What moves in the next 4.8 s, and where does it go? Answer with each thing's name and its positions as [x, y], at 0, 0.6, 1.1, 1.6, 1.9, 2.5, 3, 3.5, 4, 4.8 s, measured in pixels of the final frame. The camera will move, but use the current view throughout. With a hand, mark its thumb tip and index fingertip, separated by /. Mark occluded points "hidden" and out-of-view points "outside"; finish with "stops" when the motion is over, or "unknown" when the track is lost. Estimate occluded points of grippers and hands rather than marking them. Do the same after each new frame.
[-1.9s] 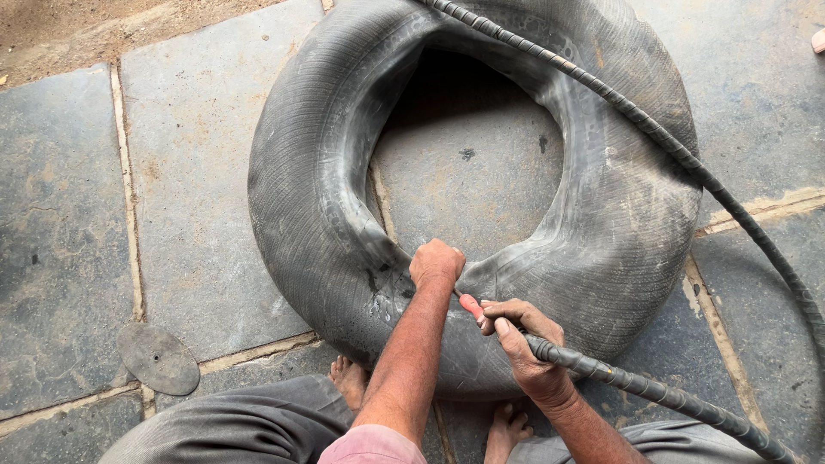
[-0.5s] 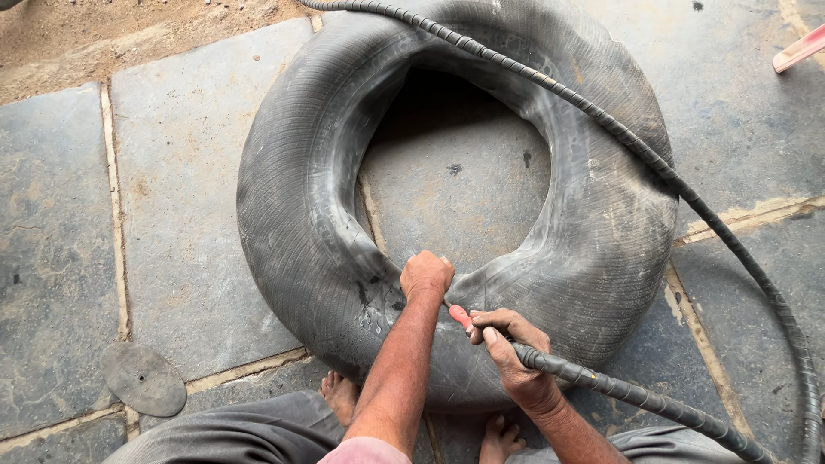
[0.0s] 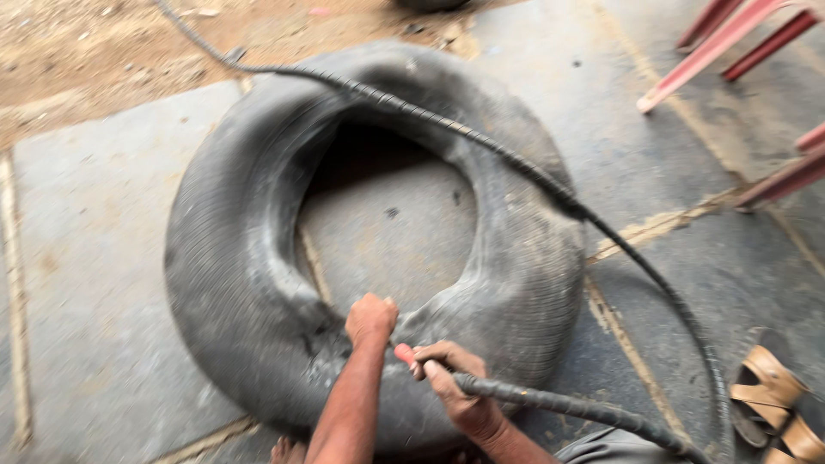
black air hose with red nozzle: [469, 384] [472, 385] [480, 394] [485, 394] [484, 394] [487, 395] [490, 397] stops
large black rubber inner tube: [425, 327] [428, 328] [428, 335] [433, 337] [432, 339] [435, 340] stops
left hand: [388, 298]/[379, 308] [390, 301]/[381, 309] [390, 305]/[382, 314] [391, 310]/[385, 318] stops
right hand: [431, 366]/[417, 359] [434, 367]/[421, 366] [440, 375]/[426, 369] [444, 374]/[430, 368] stops

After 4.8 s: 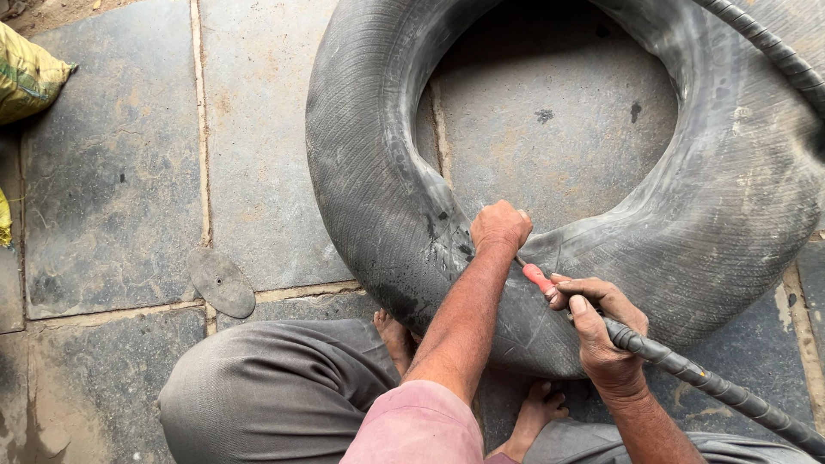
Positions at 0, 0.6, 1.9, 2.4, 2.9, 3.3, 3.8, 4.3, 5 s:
black air hose with red nozzle: [623, 336] [614, 332] [633, 349] [635, 348] [637, 352] [639, 353] [636, 351] [633, 347] [624, 355]
large black rubber inner tube: [557, 256] [550, 254] [566, 253] [569, 254] [570, 252] [570, 252] [569, 253] [569, 253] [526, 309]
left hand: [518, 213]/[508, 222] [514, 208]/[502, 215] [520, 200]/[502, 210] stops
right hand: [578, 298]/[563, 287] [571, 293]/[559, 283] [584, 312]/[570, 300] [586, 311]/[571, 301] [585, 313]/[573, 302] [587, 312]/[572, 302] [587, 310]/[570, 301] [588, 305]/[569, 296] [583, 311]/[566, 307]

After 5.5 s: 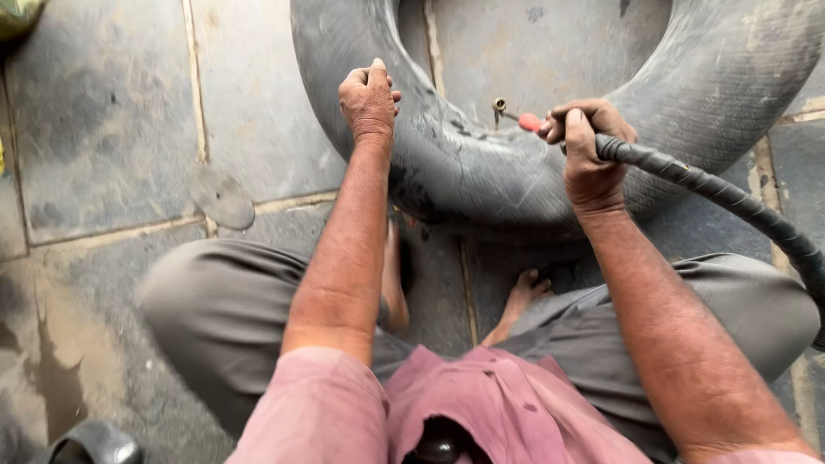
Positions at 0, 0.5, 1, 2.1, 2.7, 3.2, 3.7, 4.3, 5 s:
black air hose with red nozzle: [610, 148] [608, 155] [610, 149] [620, 131] [622, 134] [652, 122] [655, 119] [651, 127] [646, 128]
large black rubber inner tube: [496, 174] [493, 186] [497, 182] [493, 178] [524, 173] [521, 173] [523, 173] [511, 168] [515, 169]
left hand: [377, 60]/[387, 72] [376, 161]/[357, 174] [367, 185]/[397, 181] [393, 151]/[370, 160] [533, 62]/[518, 92] [526, 71]/[517, 107] [523, 72]/[517, 109] [518, 70]/[510, 107] [519, 65]/[513, 103]
right hand: [575, 112]/[559, 115] [574, 117]/[560, 119] [576, 111]/[559, 118] [584, 91]/[568, 99] [589, 92]/[568, 96] [613, 79]/[592, 80] [612, 74]/[587, 80] [609, 83]/[584, 87] [608, 86]/[579, 94]

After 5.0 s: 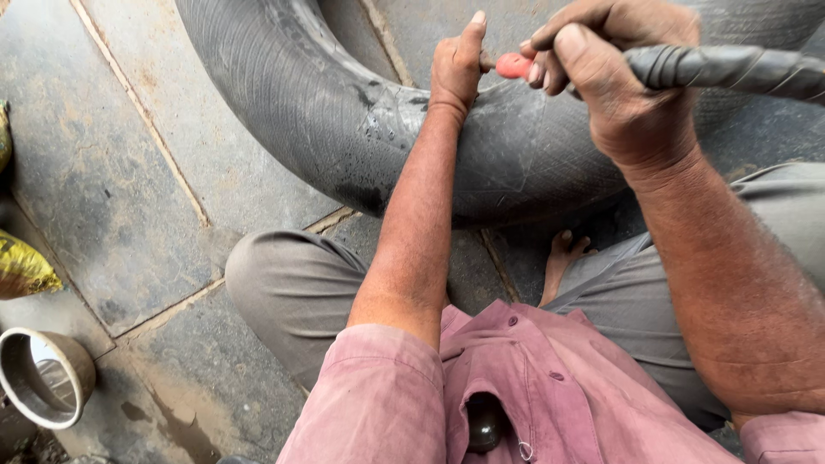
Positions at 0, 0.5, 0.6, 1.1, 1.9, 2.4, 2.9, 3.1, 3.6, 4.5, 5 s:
black air hose with red nozzle: [655, 67] [662, 69] [660, 68] [666, 63] [677, 57] [677, 61] [683, 61] [684, 62] [682, 67] stops
right hand: [580, 28]/[545, 52] [582, 29]/[553, 46] [586, 25]/[550, 50] [587, 43]/[561, 69] [595, 34]/[575, 70] [600, 33]/[574, 58] [604, 20]/[567, 48] [604, 19]/[567, 46] [606, 27]/[564, 47] stops

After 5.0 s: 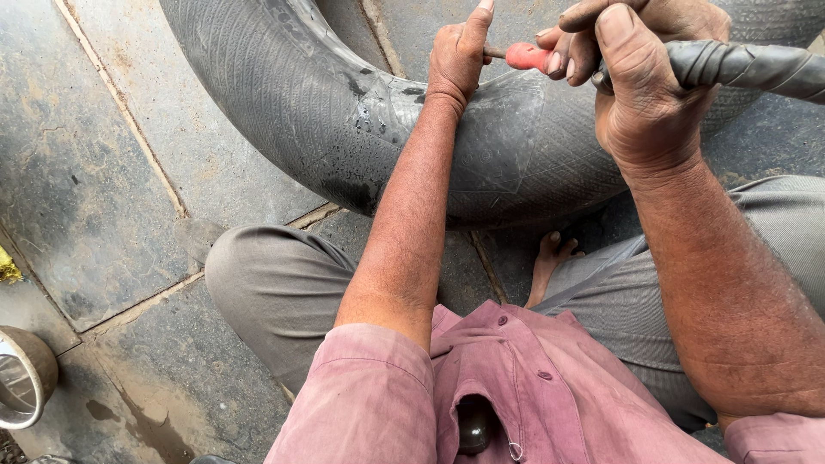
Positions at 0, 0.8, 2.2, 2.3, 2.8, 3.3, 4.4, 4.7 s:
black air hose with red nozzle: [692, 63] [693, 62] [693, 45] [694, 38] [529, 48] [529, 40] [526, 31] [529, 42]
large black rubber inner tube: [505, 142] [504, 143] [487, 147] [487, 147] [488, 147] [485, 143] [486, 139] [486, 146]
left hand: [484, 7]/[490, 56] [484, 8]/[488, 56] [443, 78]/[407, 64] [404, 163]/[363, 151] [369, 213]/[405, 193] [413, 194]/[411, 194] [375, 193]/[393, 188] [353, 207]/[388, 191]
right hand: [615, 16]/[571, 39] [619, 17]/[572, 40] [613, 4]/[597, 72] [612, 1]/[601, 72] [591, 3]/[584, 69] [570, 10]/[578, 69] outside/[576, 55] outside/[582, 48]

